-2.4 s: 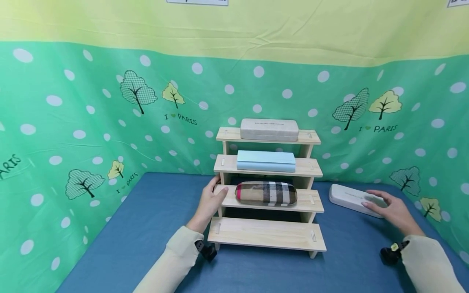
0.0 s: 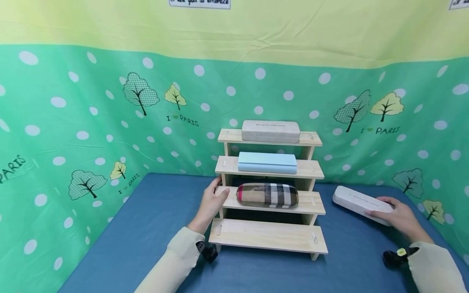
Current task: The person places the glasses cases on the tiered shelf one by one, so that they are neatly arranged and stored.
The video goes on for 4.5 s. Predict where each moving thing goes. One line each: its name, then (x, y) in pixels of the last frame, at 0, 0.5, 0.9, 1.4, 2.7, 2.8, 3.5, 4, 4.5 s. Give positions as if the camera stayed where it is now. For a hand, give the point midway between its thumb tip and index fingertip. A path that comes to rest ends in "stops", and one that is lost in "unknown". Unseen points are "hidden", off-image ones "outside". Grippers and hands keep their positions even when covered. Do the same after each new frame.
white rounded glasses case: (363, 205) (367, 200) (366, 196) (351, 199) (279, 233) (276, 233) (264, 235) (262, 233) (263, 231)
right hand: (375, 206) (379, 201) (376, 197) (362, 198) (286, 235) (282, 236) (269, 237) (267, 234) (269, 231)

